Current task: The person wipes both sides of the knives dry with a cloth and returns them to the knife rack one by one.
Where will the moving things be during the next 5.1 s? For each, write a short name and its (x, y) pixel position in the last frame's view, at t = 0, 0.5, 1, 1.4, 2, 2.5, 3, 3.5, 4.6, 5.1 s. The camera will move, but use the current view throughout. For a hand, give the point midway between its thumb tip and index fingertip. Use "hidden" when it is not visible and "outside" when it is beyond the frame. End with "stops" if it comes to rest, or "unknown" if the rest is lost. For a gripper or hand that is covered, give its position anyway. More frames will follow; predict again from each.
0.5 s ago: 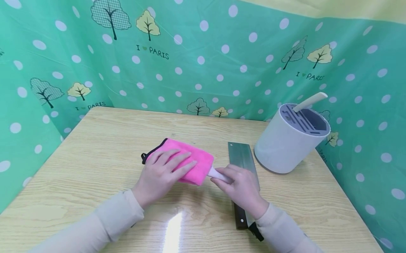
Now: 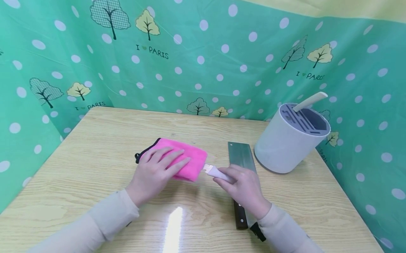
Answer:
pink cloth with black trim: (176, 157) (170, 155) (169, 155) (170, 152) (169, 158) (177, 164) (187, 169) (193, 174) (193, 175) (187, 173)
left hand: (180, 163) (172, 159) (163, 156) (159, 156) (161, 157) (168, 154) (178, 157) (187, 161) (186, 161) (180, 158)

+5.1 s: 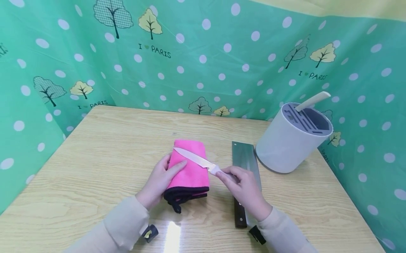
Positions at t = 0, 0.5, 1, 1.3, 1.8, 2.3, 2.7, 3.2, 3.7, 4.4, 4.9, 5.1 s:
pink cloth with black trim: (189, 171) (182, 166) (181, 166) (182, 167) (189, 171) (192, 174) (196, 178) (195, 178) (190, 174) (183, 169) (188, 173) (190, 175)
left hand: (182, 157) (173, 152) (172, 152) (174, 154) (181, 158) (186, 160) (190, 165) (189, 164) (183, 159) (174, 156) (180, 160) (183, 163)

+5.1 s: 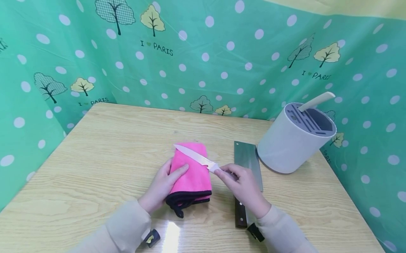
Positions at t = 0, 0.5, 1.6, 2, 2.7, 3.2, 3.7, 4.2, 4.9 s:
small white knife: (210, 164) (209, 164) (210, 166) (212, 159) (215, 156) (209, 153) (204, 154) (204, 154) (205, 162)
left hand: (184, 162) (188, 164) (190, 167) (188, 165) (186, 161) (188, 155) (191, 155) (192, 157) (194, 162)
right hand: (214, 174) (212, 174) (213, 174) (216, 169) (214, 164) (207, 161) (201, 163) (201, 163) (203, 159)

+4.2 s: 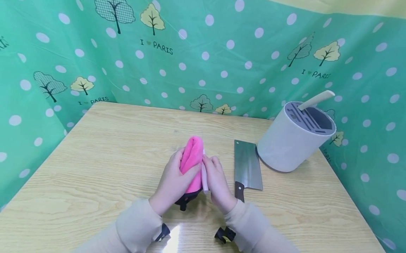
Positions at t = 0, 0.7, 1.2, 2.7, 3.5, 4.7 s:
pink cloth with black trim: (192, 167) (194, 171) (199, 179) (191, 169) (189, 166) (200, 181)
small white knife: (204, 153) (205, 160) (207, 145) (203, 152) (201, 152) (214, 145)
left hand: (192, 155) (194, 160) (199, 168) (191, 156) (189, 154) (202, 169)
right hand: (201, 162) (203, 157) (205, 152) (202, 158) (199, 161) (212, 152)

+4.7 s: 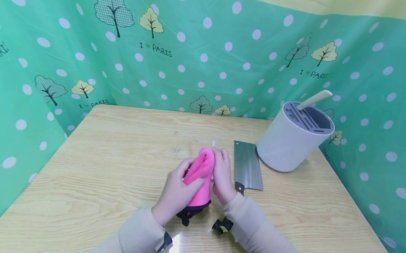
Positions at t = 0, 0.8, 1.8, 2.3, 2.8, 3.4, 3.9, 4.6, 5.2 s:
pink cloth with black trim: (200, 181) (200, 190) (191, 175) (190, 173) (188, 169) (189, 167) (190, 167) (192, 169) (198, 177)
small white knife: (214, 145) (217, 145) (215, 146) (214, 149) (214, 150) (207, 152) (203, 151) (203, 153) (210, 149)
left hand: (202, 170) (202, 176) (188, 163) (185, 161) (184, 157) (184, 155) (188, 154) (192, 160) (197, 167)
right hand: (212, 152) (217, 150) (213, 150) (212, 151) (210, 154) (201, 154) (197, 157) (198, 153) (205, 150)

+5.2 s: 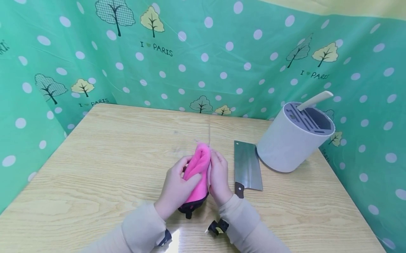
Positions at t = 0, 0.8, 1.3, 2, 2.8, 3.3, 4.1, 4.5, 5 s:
pink cloth with black trim: (198, 176) (203, 191) (203, 190) (197, 178) (195, 174) (196, 177) (201, 191) (203, 197) (205, 191)
small white knife: (210, 149) (215, 146) (215, 146) (210, 151) (209, 153) (211, 151) (216, 147) (219, 145) (222, 138)
left hand: (197, 167) (204, 181) (204, 178) (197, 166) (193, 163) (194, 166) (201, 177) (205, 182) (202, 178)
right hand: (205, 150) (211, 145) (211, 147) (205, 153) (204, 155) (206, 152) (213, 146) (215, 144) (220, 140)

